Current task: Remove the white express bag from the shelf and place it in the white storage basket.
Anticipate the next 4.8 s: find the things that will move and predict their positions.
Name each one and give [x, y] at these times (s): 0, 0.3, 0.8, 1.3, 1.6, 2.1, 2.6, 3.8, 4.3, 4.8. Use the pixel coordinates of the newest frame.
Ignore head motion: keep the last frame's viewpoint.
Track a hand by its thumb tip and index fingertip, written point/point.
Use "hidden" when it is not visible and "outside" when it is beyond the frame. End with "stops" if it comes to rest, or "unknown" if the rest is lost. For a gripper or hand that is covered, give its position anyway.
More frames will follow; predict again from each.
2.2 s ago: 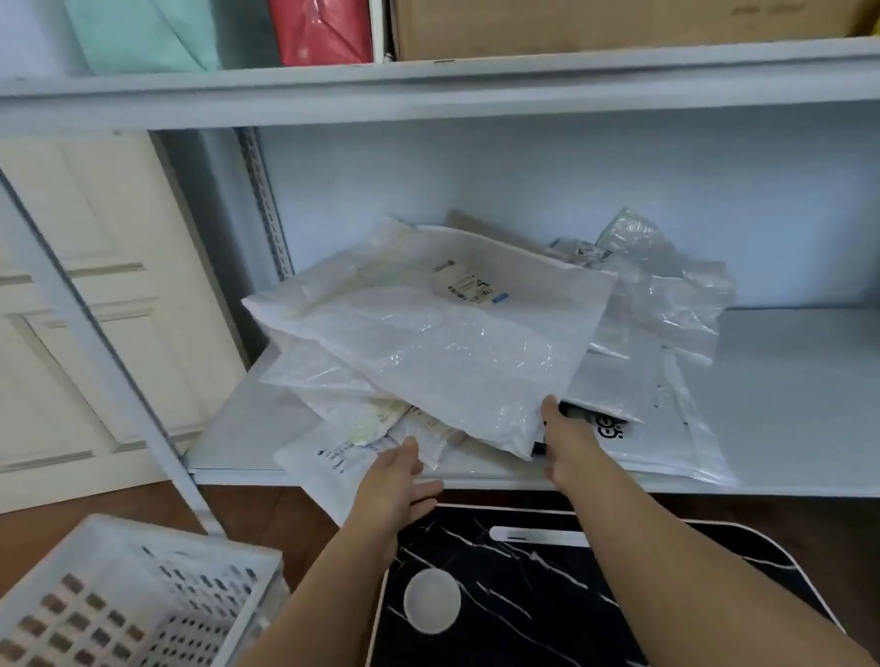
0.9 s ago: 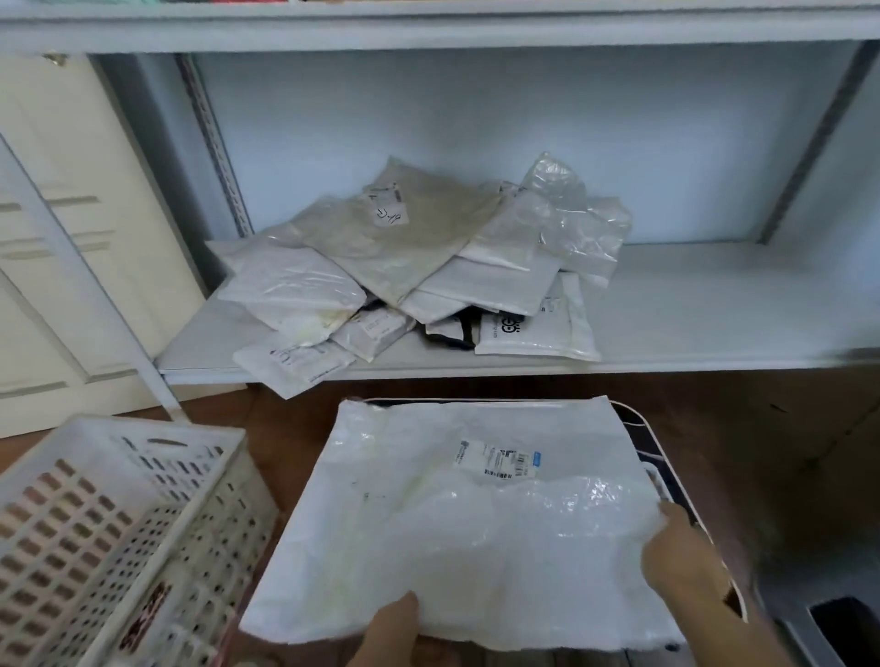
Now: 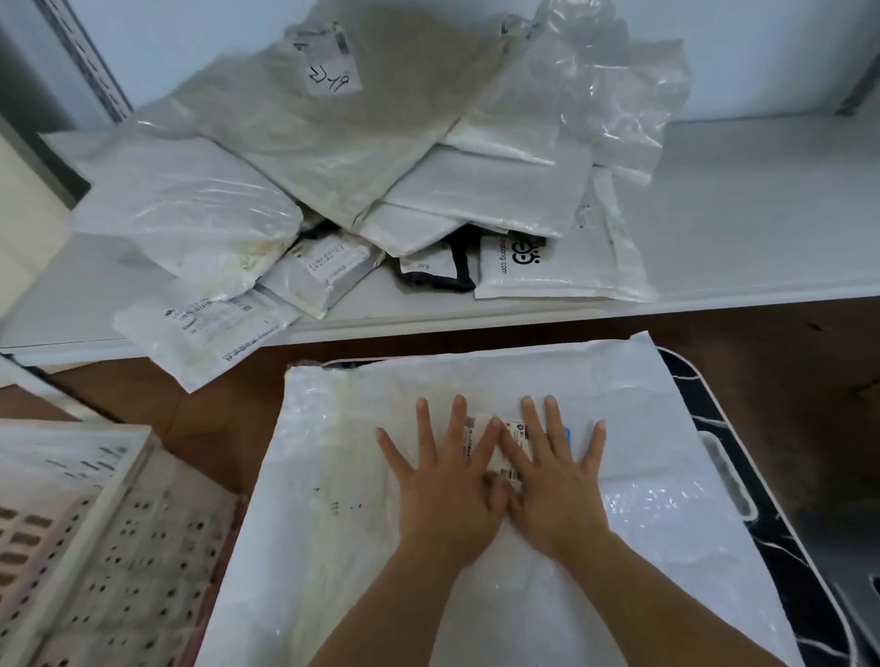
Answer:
large white bubble mailer with blue-marked label: [488, 516] [488, 512] [504, 507] [485, 508] [474, 505] [481, 496] [481, 490] [485, 510] [479, 529] [479, 528]
left hand: [502, 473]/[490, 424] [491, 465]/[469, 431] [495, 462]/[475, 434] [401, 506]/[380, 453] [399, 507]/[381, 471] [383, 480]/[376, 446] [383, 411]/[367, 375] [392, 413]/[374, 380] [483, 520]/[439, 454] [483, 521]/[440, 459]
right hand: [494, 464]/[503, 431] [493, 466]/[496, 423] [494, 472]/[499, 438] [489, 471]/[493, 422] [456, 450]/[466, 406] [382, 442]/[381, 399] [384, 437]/[389, 407] [530, 460]/[568, 402] [495, 520]/[537, 446] [494, 522]/[534, 453]

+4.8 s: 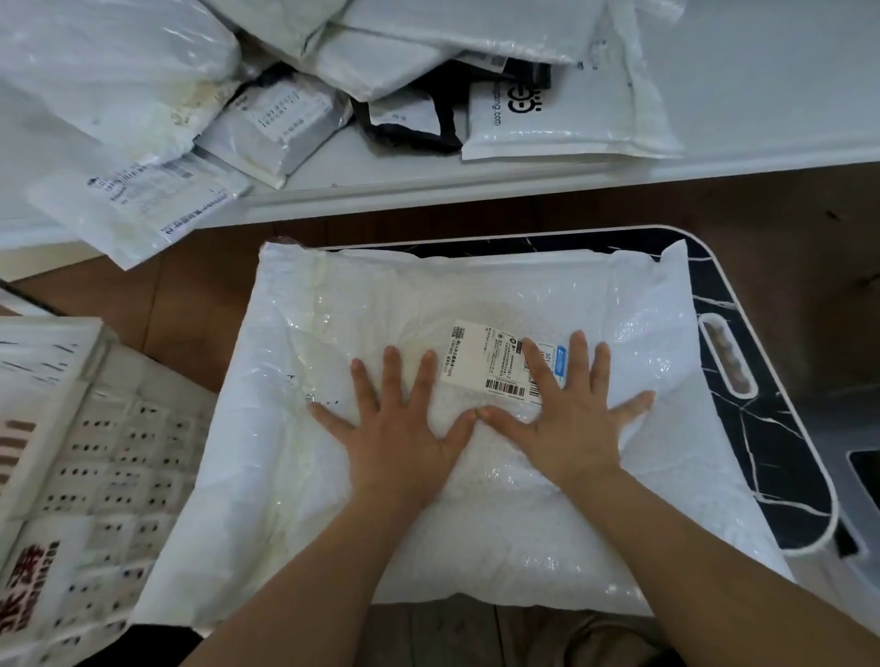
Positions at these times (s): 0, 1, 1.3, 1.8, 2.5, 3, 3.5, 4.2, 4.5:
large white bubble mailer with blue-marked label: [467, 413] [473, 426] [486, 424] [476, 416] [460, 413] [452, 416] [453, 416] [461, 421] [472, 430]
left hand: [472, 405]/[425, 346] [493, 526]/[447, 426] [436, 482]/[435, 427] [334, 481]/[294, 441] [339, 380]/[328, 338] [363, 361]/[325, 324] [398, 330]/[357, 307] [577, 410]/[524, 332] [498, 451]/[454, 376]
right hand: [484, 406]/[528, 337] [502, 538]/[559, 443] [437, 458]/[454, 395] [351, 503]/[376, 429] [354, 360]/[365, 317] [497, 327]/[522, 284] [570, 343]/[598, 300] [623, 581]/[631, 423] [643, 444]/[718, 393]

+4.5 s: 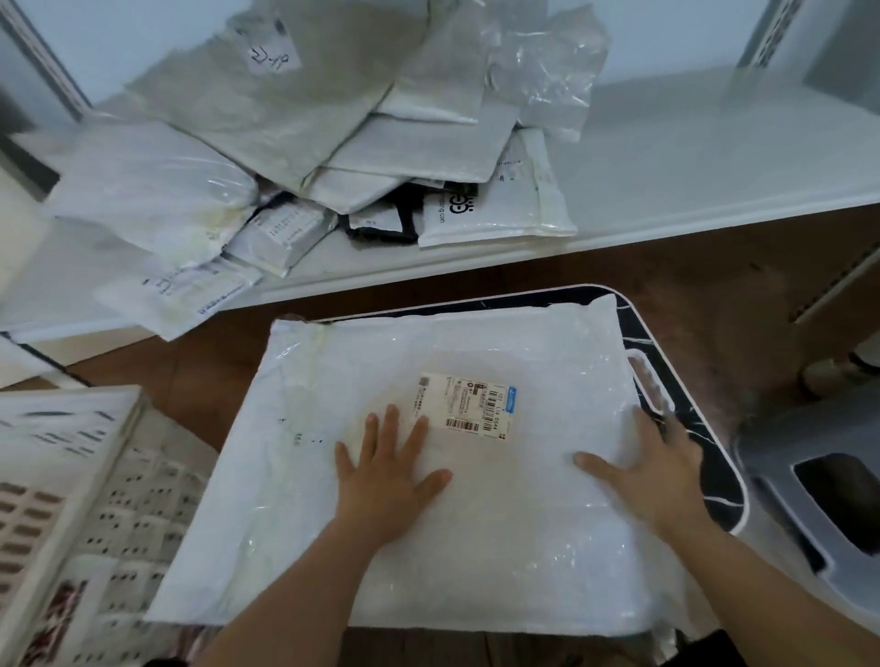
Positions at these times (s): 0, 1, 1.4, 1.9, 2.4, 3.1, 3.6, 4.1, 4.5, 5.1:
large white bubble mailer with blue-marked label: [433, 454] [339, 582] outside outside outside [26, 607] [1, 646] [12, 642] [33, 626] [27, 506]
left hand: [453, 468]/[418, 413] [196, 648]/[168, 583] unknown
right hand: [566, 449]/[630, 407] [583, 447]/[683, 428] [2, 444]/[253, 360] outside outside [73, 568]/[102, 550] [120, 525]/[134, 500] [116, 494]/[122, 483] [25, 499]/[30, 487] [234, 361]/[261, 369]

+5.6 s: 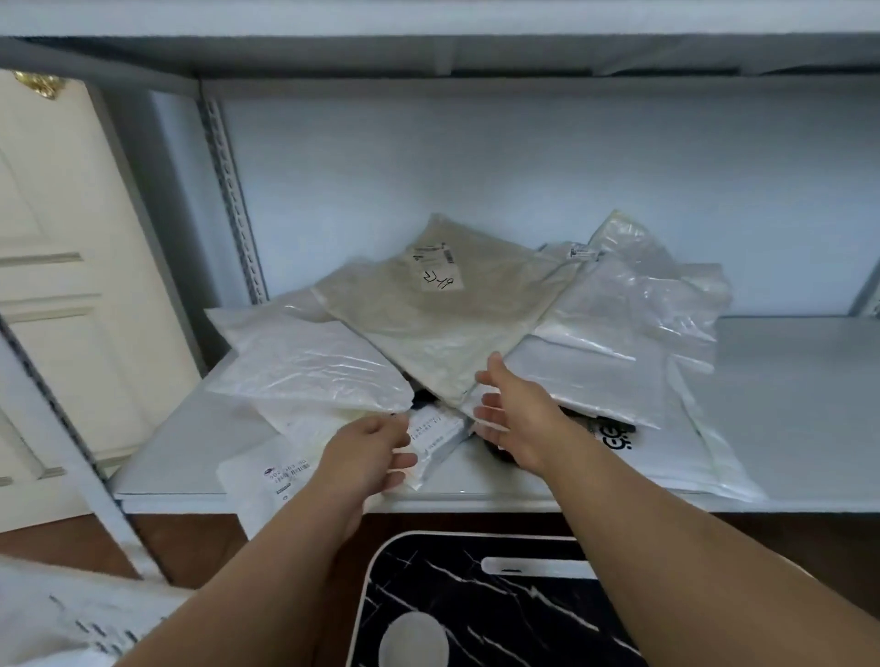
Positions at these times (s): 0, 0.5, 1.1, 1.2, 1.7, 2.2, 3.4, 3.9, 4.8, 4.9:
off-white express bag with handwritten label: [447, 303] [456, 304] [536, 624] outside outside outside outside outside outside outside
left hand: [406, 417]/[413, 426] [386, 373]/[388, 391] outside/[382, 614] outside outside/[427, 666] outside/[485, 651] [466, 661]/[454, 597] outside outside outside
right hand: [486, 355]/[467, 381] [487, 336]/[457, 348] outside outside outside/[618, 659] outside/[515, 652] outside/[512, 644] outside/[497, 653] outside outside

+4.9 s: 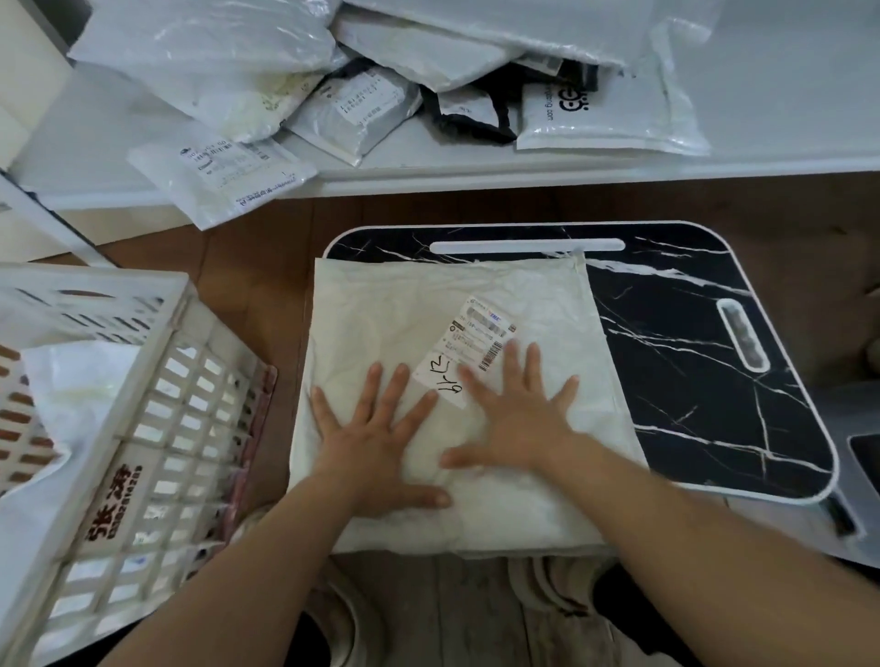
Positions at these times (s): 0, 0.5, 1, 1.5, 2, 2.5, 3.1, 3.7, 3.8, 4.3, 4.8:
off-white express bag with handwritten label: [461, 392] [465, 348] [466, 328] [461, 326] [458, 326] [459, 323] [457, 299] [456, 303] [455, 305] [458, 326] [459, 345]
left hand: [452, 497]/[433, 384] [459, 403]/[443, 336] [460, 399]/[440, 352] [424, 371]/[393, 351] [438, 331]/[420, 298] [439, 331]/[421, 300] [478, 260]/[477, 232] [378, 258]/[338, 235] [393, 274]/[360, 253] [452, 331]/[428, 305] [356, 354]/[306, 341]
right hand: [442, 464]/[461, 363] [480, 421]/[486, 352] [474, 404]/[483, 358] [526, 359]/[561, 323] [454, 301]/[459, 260] [465, 250]/[490, 223] [476, 264]/[500, 229] [474, 263]/[502, 224] [474, 263]/[502, 225] [502, 370]/[512, 308] [541, 340]/[590, 335]

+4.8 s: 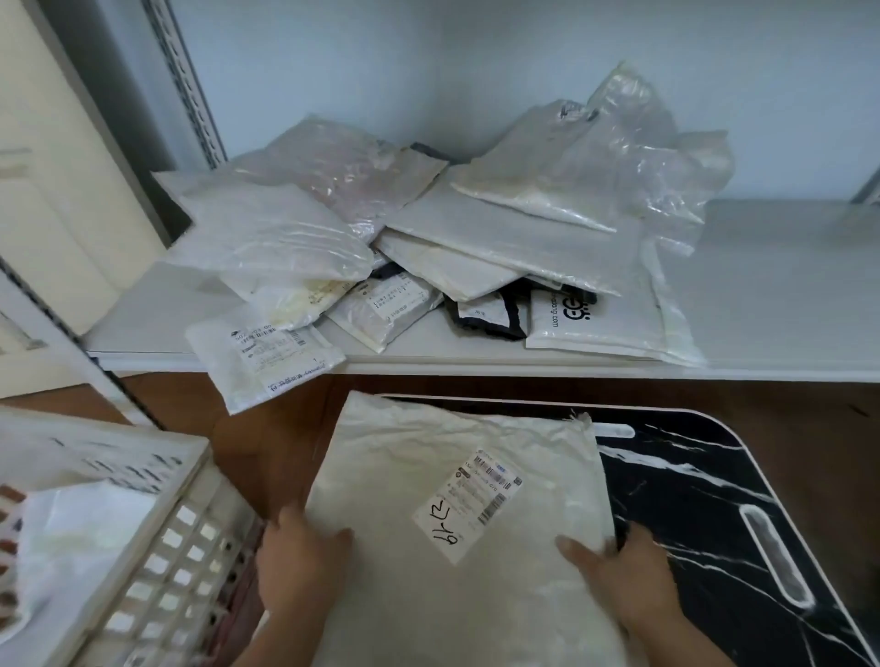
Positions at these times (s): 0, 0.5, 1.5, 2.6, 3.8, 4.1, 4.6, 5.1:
off-white express bag with handwritten label: [461, 543] [316, 638] outside outside stops
translucent white bubble mailer with taped edge: [516, 237] [516, 237] [516, 237] [516, 237] [517, 157] [477, 225] [372, 345] [429, 554]
left hand: [352, 537]/[303, 516] [165, 634]/[217, 548] outside [102, 509]/[86, 462] [487, 183]/[477, 219] [477, 243]/[464, 225] [299, 476]/[302, 459] [312, 582]/[290, 572]
right hand: [549, 540]/[602, 532] [518, 629]/[523, 556] [49, 592]/[90, 548] [70, 558]/[89, 480] [643, 173]/[620, 196] [528, 320]/[525, 340] [586, 363]/[529, 376] [557, 573]/[580, 539]

